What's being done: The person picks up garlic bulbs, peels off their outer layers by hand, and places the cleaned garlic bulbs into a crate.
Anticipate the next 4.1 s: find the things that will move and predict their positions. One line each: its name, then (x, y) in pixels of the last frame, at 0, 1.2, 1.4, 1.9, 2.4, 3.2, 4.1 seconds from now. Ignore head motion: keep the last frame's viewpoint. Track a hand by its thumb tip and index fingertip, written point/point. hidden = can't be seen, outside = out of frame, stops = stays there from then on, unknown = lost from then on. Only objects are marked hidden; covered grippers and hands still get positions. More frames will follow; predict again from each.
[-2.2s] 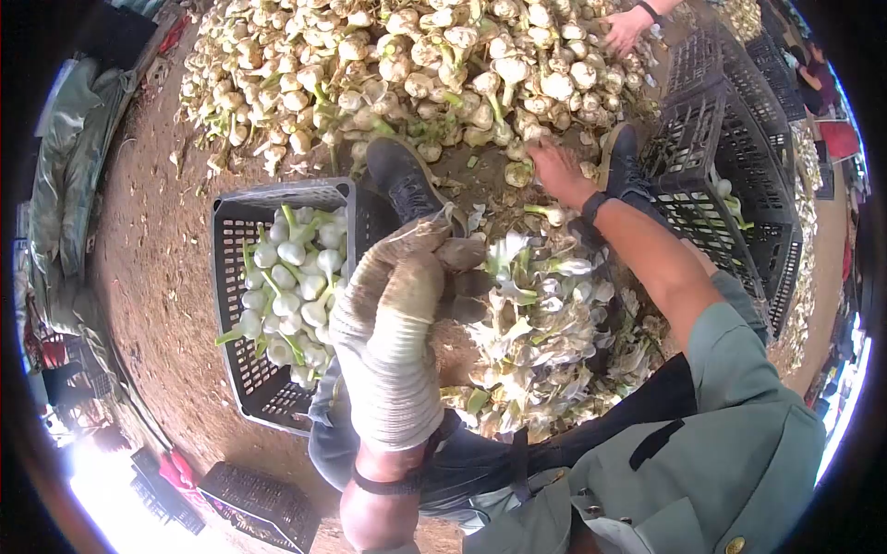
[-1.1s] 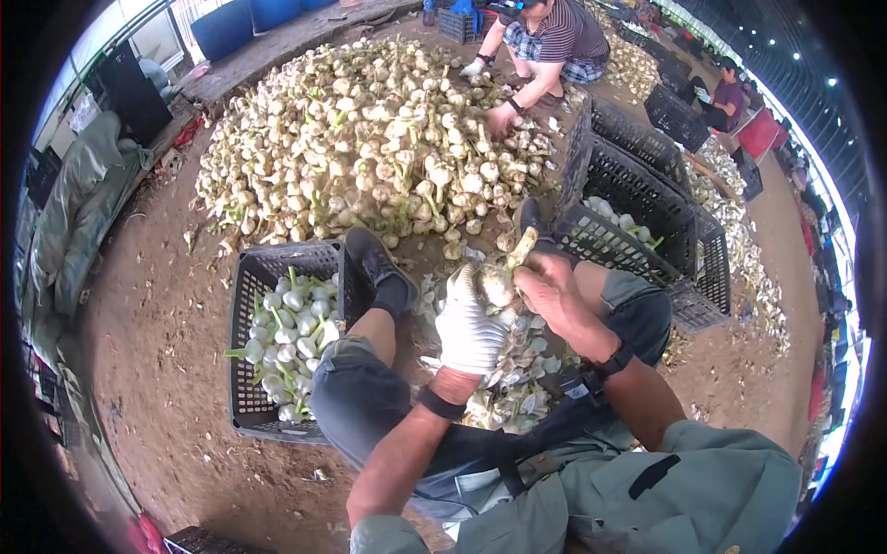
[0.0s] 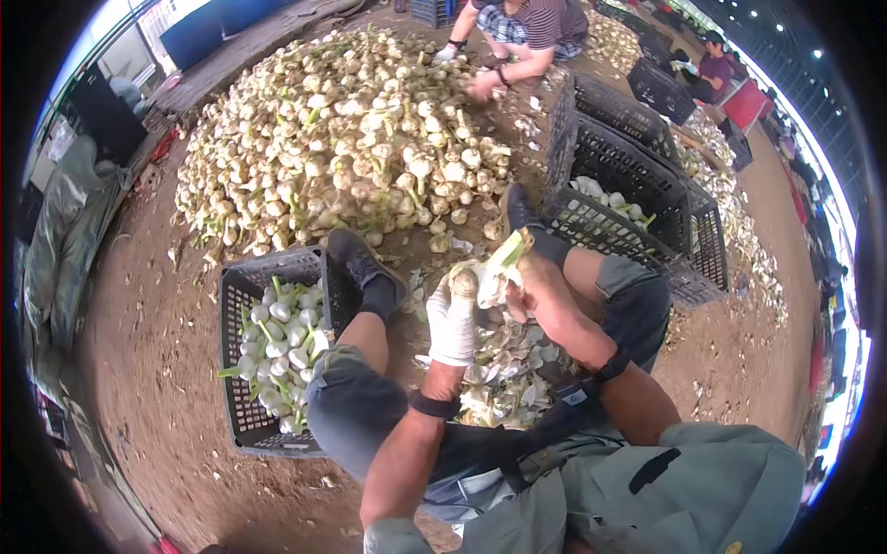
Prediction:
garlic bulb with stalk: (488, 283) (468, 296) (484, 281) (448, 291) (470, 304) (479, 317) (459, 303)
left hand: (462, 272)/(483, 274) (444, 265)/(484, 266) (486, 287)/(450, 248) (398, 265)/(439, 255) (451, 284)/(470, 266) (452, 282)/(479, 277) (427, 278)/(450, 269)
right hand: (514, 254)/(500, 271) (517, 268)/(512, 285) (512, 267)/(504, 280) (509, 336)/(520, 317) (487, 310)/(483, 287) (503, 292)/(512, 292) (505, 302)/(509, 297)

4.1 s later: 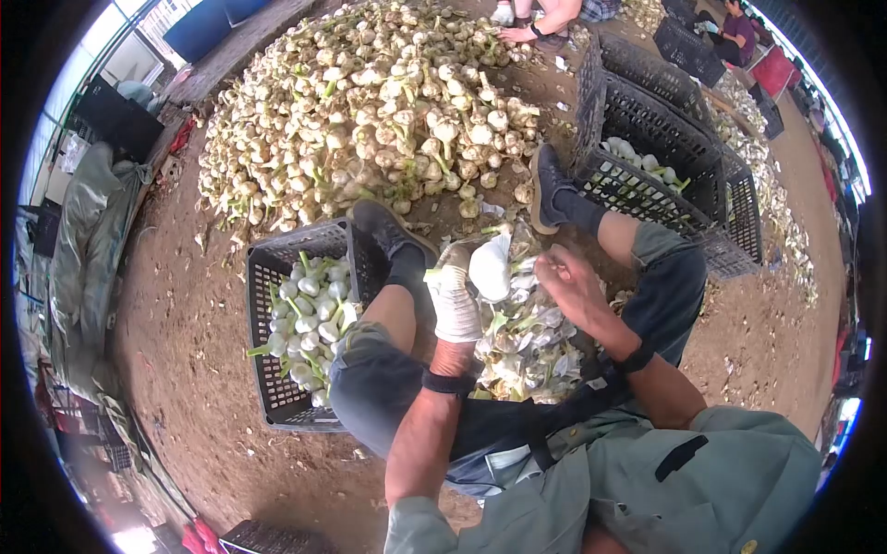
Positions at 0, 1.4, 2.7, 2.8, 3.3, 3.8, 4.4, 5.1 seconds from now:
garlic bulb with stalk: (468, 208) (468, 208) (460, 211) (459, 210) (507, 247) (504, 266) stops
left hand: (452, 247)/(477, 237) (446, 246)/(471, 250) (507, 243)/(507, 237) (484, 236)/(477, 228) (520, 252)/(496, 228) (513, 260)/(493, 245) (491, 250)/(493, 243) (481, 247)/(496, 227)
right hand: (536, 271)/(540, 265) (518, 287)/(516, 302) (466, 205)/(476, 205) (470, 203)/(478, 212) (527, 231)/(533, 243) (529, 244)/(528, 253) (525, 243)/(519, 266) (529, 253)/(524, 270)

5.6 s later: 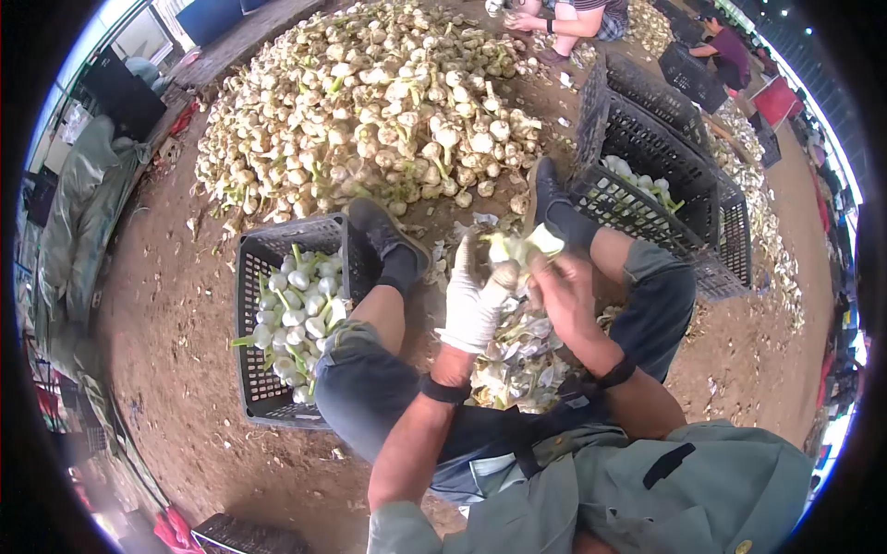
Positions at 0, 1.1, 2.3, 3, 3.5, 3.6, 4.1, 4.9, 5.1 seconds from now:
garlic bulb with stalk: (510, 258) (497, 290) (487, 284) (492, 287) (452, 274) (449, 273) (583, 197) hidden hidden
left hand: (501, 257)/(488, 230) (485, 262)/(498, 241) (467, 246)/(485, 251) (477, 250)/(477, 248) (423, 241)/(438, 242) (428, 239)/(439, 241) (479, 239)/(482, 240) (510, 256)/(508, 258) (515, 261)/(513, 259)
right hand: (532, 255)/(526, 271) (508, 306)/(510, 305) (527, 308)/(534, 305) (519, 312)/(509, 311) (519, 279)/(503, 300) (523, 274)/(502, 297) (598, 184)/(573, 183) (521, 254)/(528, 265) (508, 238)/(516, 231)

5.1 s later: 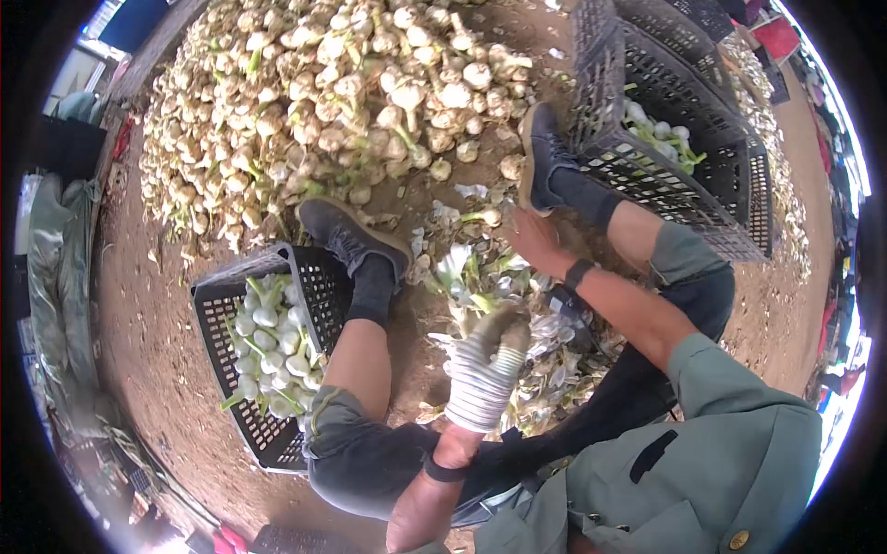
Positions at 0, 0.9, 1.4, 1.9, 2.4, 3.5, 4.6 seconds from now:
garlic bulb with stalk: hidden (509, 330) (514, 351) (519, 358) (517, 385) (525, 371) (499, 387)
left hand: (522, 325)/(517, 308) (532, 344)/(505, 309) (537, 364)/(489, 337) (520, 374)/(525, 348) (522, 411)/(529, 349) (517, 387)/(486, 320) (448, 369)/(497, 344)
right hand: (504, 224)/(513, 212) (541, 313)/(551, 320) (543, 329)/(542, 330) (550, 335)/(537, 326) (549, 351)/(531, 350) (552, 371)/(543, 362) (513, 405)/(533, 377)

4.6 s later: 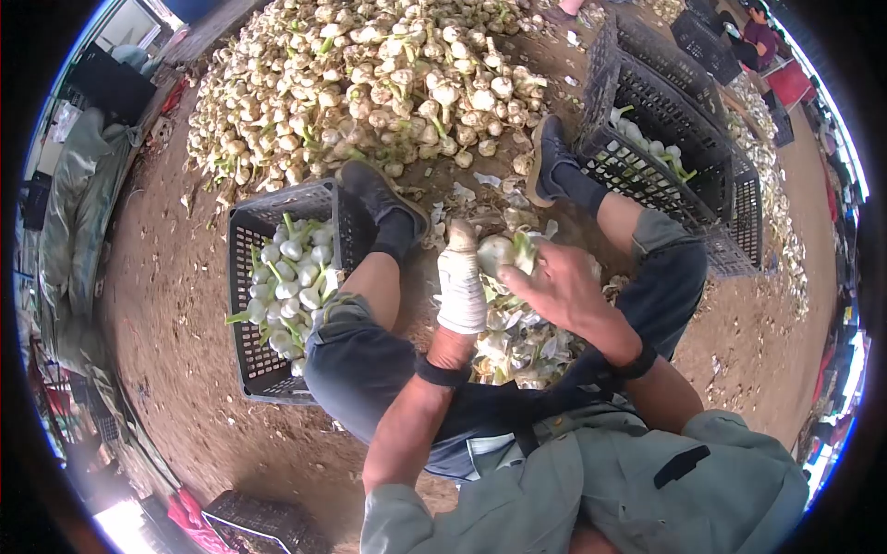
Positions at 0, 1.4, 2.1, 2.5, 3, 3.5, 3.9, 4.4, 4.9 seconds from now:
garlic bulb with stalk: (496, 255) (512, 257) (500, 269) (314, 247) hidden hidden hidden hidden hidden
garlic bulb with stalk: hidden hidden hidden hidden hidden (500, 176) (536, 211) (526, 254) (516, 251)
left hand: (460, 217)/(497, 222) (491, 233)/(508, 229) (477, 243)/(488, 226) (286, 249)/(313, 215) (306, 231)/(343, 193) (405, 197)/(417, 191) (520, 234)/(515, 217) (526, 263)/(508, 229) (513, 259)/(492, 224)
right hand: (507, 272)/(525, 262) (550, 252)/(558, 242) (520, 265)/(527, 267) (527, 304)/(541, 300) (515, 191)/(528, 192) (512, 160)/(514, 169) (547, 210)/(535, 208) (555, 245)/(573, 258) (557, 249)/(570, 258)

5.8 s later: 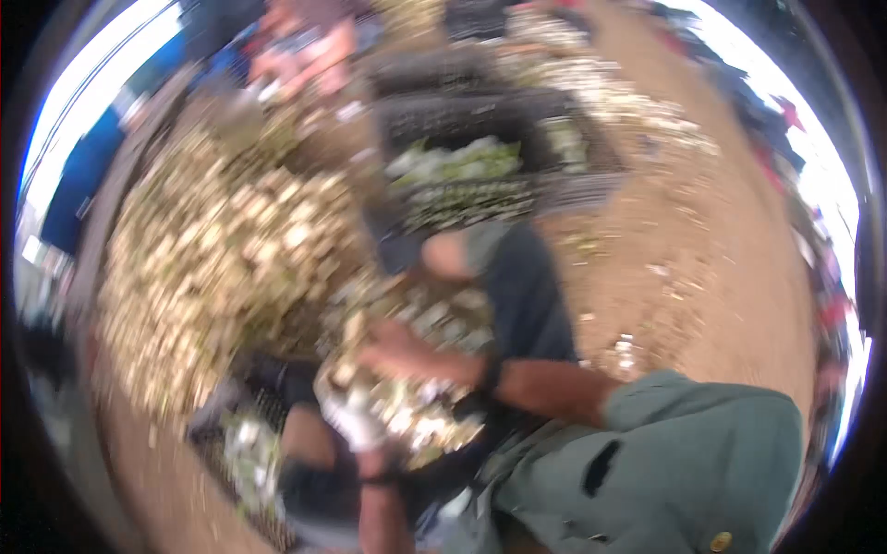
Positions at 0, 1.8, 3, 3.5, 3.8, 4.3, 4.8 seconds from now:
garlic bulb with stalk: (346, 371) (366, 362) (345, 376) (357, 342) (371, 349) (294, 404) (317, 406)
left hand: (355, 368)/(338, 356) (327, 384)/(325, 354) (336, 421)/(298, 393) (354, 378)/(312, 365) (336, 350)/(341, 345) (262, 403)/(267, 387) (274, 406)/(305, 381)
right hand: (361, 359)/(358, 344) (397, 343)/(379, 336) (380, 351)/(363, 340) (384, 314)/(369, 290) (373, 344)/(371, 329) (412, 378)/(407, 359) (329, 413)/(321, 387)

